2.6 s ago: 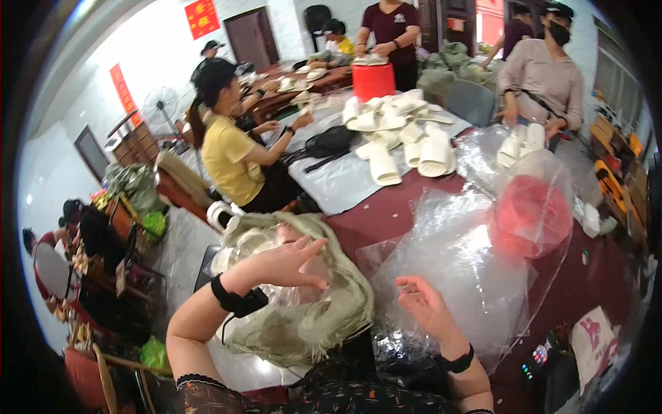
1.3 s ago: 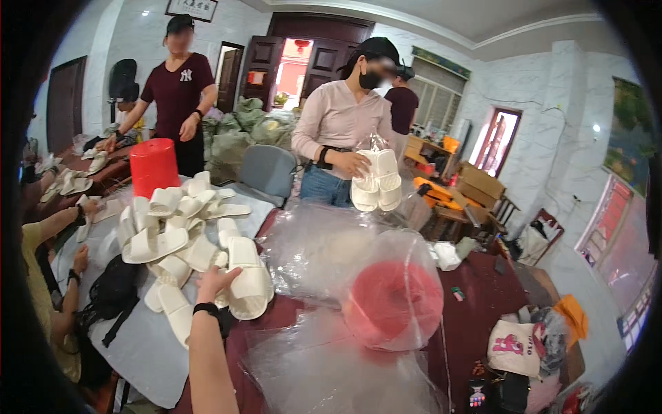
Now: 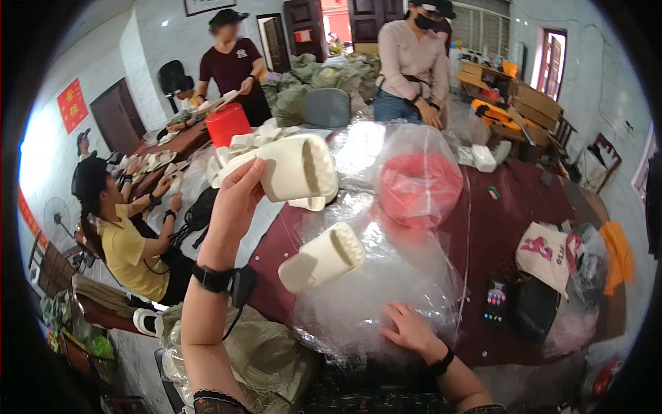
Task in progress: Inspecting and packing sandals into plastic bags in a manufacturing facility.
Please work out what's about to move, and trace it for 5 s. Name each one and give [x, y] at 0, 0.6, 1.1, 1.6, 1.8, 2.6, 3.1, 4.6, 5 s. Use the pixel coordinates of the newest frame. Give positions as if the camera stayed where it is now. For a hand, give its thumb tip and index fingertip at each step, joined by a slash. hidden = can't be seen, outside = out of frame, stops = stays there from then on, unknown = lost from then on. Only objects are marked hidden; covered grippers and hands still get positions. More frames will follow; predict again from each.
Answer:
cream slide sandal: [281, 169] [382, 252] [372, 283] [377, 272] stops
cream slide sandal: [321, 259] [413, 293] [409, 293] [431, 261] [415, 269] stops
left hand: [257, 159]/[273, 156] [376, 257]/[380, 246] [367, 313]/[357, 290] [371, 327]/[363, 295] [368, 323]/[364, 291] [356, 318]/[356, 283] stops
right hand: [384, 330]/[388, 308] [438, 284]/[448, 269] [389, 316]/[425, 279] [425, 291]/[440, 269] [423, 291]/[427, 282] [386, 286]/[400, 271] [501, 335]/[506, 324] [453, 301]/[458, 293] [493, 316]/[497, 309]

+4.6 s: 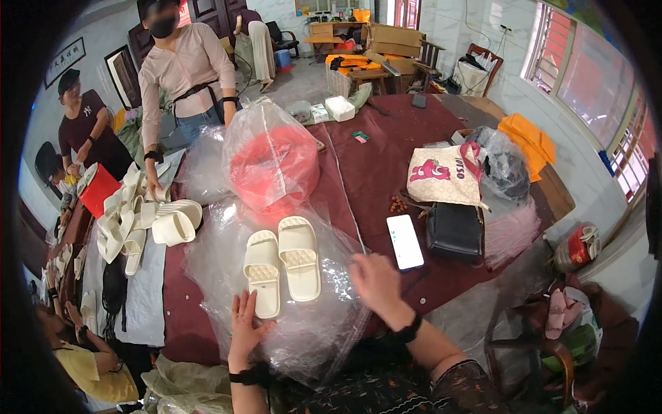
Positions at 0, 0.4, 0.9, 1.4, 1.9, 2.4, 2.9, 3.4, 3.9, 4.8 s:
cream slide sandal: [263, 273] [263, 273] [263, 273] [263, 273] [263, 273] [263, 273] [263, 273] [262, 271] [282, 283] [321, 270]
cream slide sandal: [299, 258] [299, 258] [299, 258] [299, 258] [299, 258] [299, 258] [299, 258] [295, 248] [305, 251] [340, 243]
clear plastic bag: [281, 293] [281, 293] [281, 293] [281, 293] [281, 293] [281, 293] [281, 293] [281, 293] [281, 293] [255, 291]
left hand: [276, 326]/[254, 294] [275, 325]/[254, 292] [275, 326]/[255, 292] [276, 326]/[254, 293] [275, 325]/[254, 293] [275, 325]/[255, 293] [276, 323]/[255, 292] [276, 323]/[255, 293] [256, 316]/[245, 290] [286, 334]/[273, 308]
right hand: [355, 268]/[357, 257] [413, 259]/[414, 249] [398, 276]/[405, 282] [402, 279]/[407, 265] [400, 280]/[403, 270] [393, 284]/[394, 277] [301, 317]/[304, 303] [265, 267]/[281, 253] [290, 269]/[297, 261] [336, 257]/[343, 258]

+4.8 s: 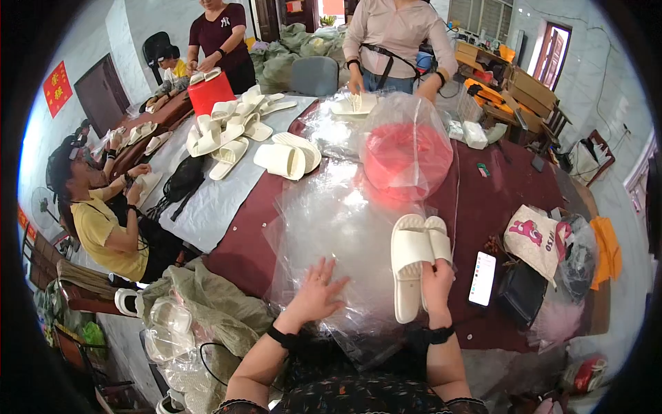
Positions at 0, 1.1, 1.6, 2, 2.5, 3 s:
cream slide sandal: [410, 266] [379, 326] [344, 261] [337, 250] [341, 249] [469, 203]
cream slide sandal: [438, 252] [412, 295] [383, 252] [373, 238] [375, 242] [478, 221]
clear plastic bag: [339, 254] [354, 253] [360, 265] [356, 259] stops
left hand: [342, 305]/[346, 276] [356, 289]/[357, 283] [377, 308]/[384, 306] [349, 304]/[328, 267] [309, 290]/[302, 261] [310, 295]/[291, 269]
right hand: [427, 261]/[430, 266] [391, 315]/[399, 312] [362, 270]/[369, 269] [349, 264]/[359, 244] [344, 297]/[351, 269] [355, 329]/[354, 319]

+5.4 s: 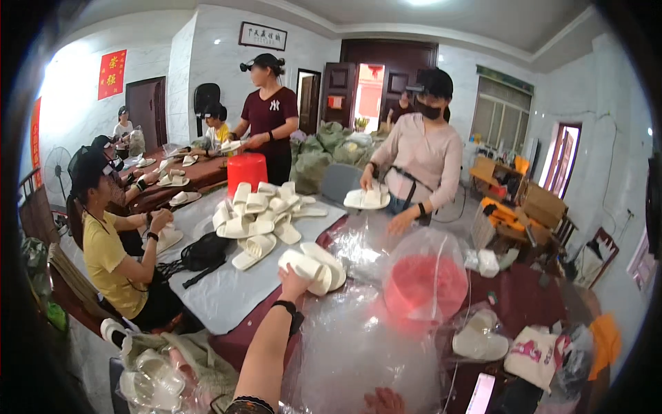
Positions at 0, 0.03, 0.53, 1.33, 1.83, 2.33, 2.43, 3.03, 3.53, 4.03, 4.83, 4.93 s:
cream slide sandal: [304, 271] [301, 271] [296, 251] [367, 330] [349, 354] [348, 355] [350, 356] [376, 391] [393, 388] outside outside outside
cream slide sandal: [327, 264] [327, 264] [320, 271] [397, 384] [389, 375] [390, 360] [390, 360] [412, 375] [427, 373] outside outside [437, 413]
clear plastic bag: [367, 357] [367, 357] [367, 357] [367, 357] [367, 357] [367, 357] [367, 357] [367, 357] [353, 365] stops
left hand: [313, 280]/[286, 264] [309, 279]/[282, 263] [303, 250]/[302, 244] [367, 333]/[368, 309] [342, 383]/[335, 360] [348, 413]/[347, 383] [349, 413]/[346, 383] [346, 413]/[333, 382] outside/[359, 404] [351, 387]/[357, 383] outside/[354, 398] outside/[358, 398]
right hand: outside/[371, 394] outside/[370, 395] [362, 412]/[368, 392] [373, 406]/[376, 388] [390, 390]/[400, 381] [355, 359]/[368, 364] [359, 358]/[368, 365] [389, 382]/[395, 384] [415, 384]/[417, 386] outside stops

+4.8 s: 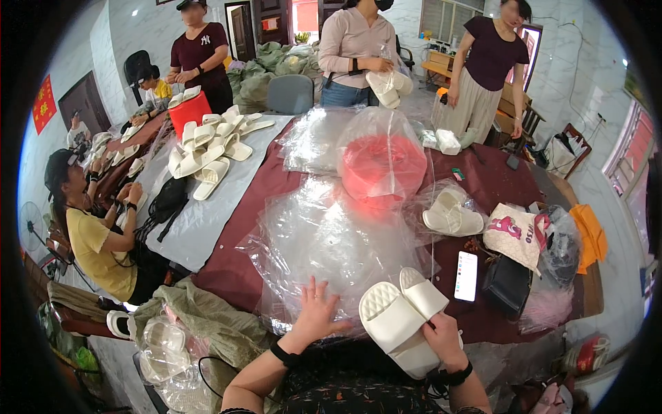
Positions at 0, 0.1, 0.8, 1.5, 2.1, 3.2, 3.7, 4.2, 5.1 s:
cream slide sandal: [398, 329] [395, 330] [383, 333] [377, 320] [358, 352] [363, 301] [338, 267] [321, 268] [351, 259]
cream slide sandal: [426, 300] [424, 300] [415, 305] [412, 301] [384, 319] [405, 290] [376, 277] [363, 277] [390, 256]
clear plastic bag: [331, 259] [332, 258] [338, 257] [342, 255] [344, 258] [348, 259] [382, 260] [363, 245] [355, 242]
left hand: [348, 322]/[338, 296] [346, 316]/[342, 296] [334, 307]/[347, 291] [336, 306]/[343, 300] [336, 295]/[352, 289] [361, 320]/[384, 299] [371, 319]/[383, 298] [373, 327]/[388, 308] [361, 310]/[364, 303]
right hand: [424, 324]/[421, 314] [423, 325]/[421, 314] [404, 327]/[407, 320] [395, 316]/[401, 314] [379, 351]/[377, 339] [387, 305]/[394, 297] [355, 297]/[360, 287] [357, 306]/[368, 291] [374, 280]/[382, 280]

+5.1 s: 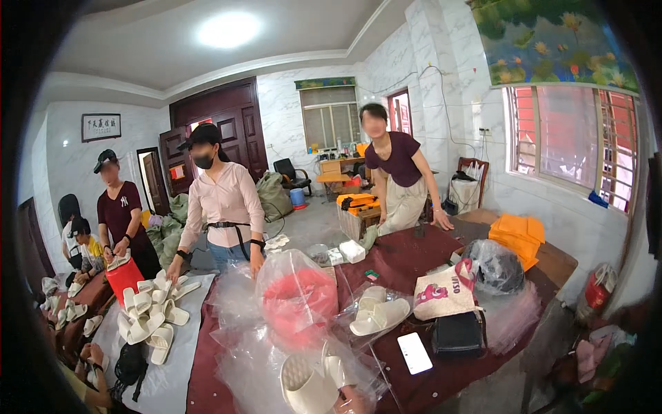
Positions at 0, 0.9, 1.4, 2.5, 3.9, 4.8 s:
cream slide sandal: [307, 386] outside [281, 413] [308, 399] [301, 401] [288, 397]
cream slide sandal: [339, 371] [312, 389] [322, 393] [343, 382] [338, 388] [326, 391]
clear plastic bag: [300, 373] [291, 382] [270, 389] [278, 383] [299, 382] [302, 384]
left hand: outside outside outside outside outside/[316, 413] outside
right hand: [336, 394]/[344, 391] [323, 413]/[318, 408] outside [346, 400]/[340, 390] outside outside

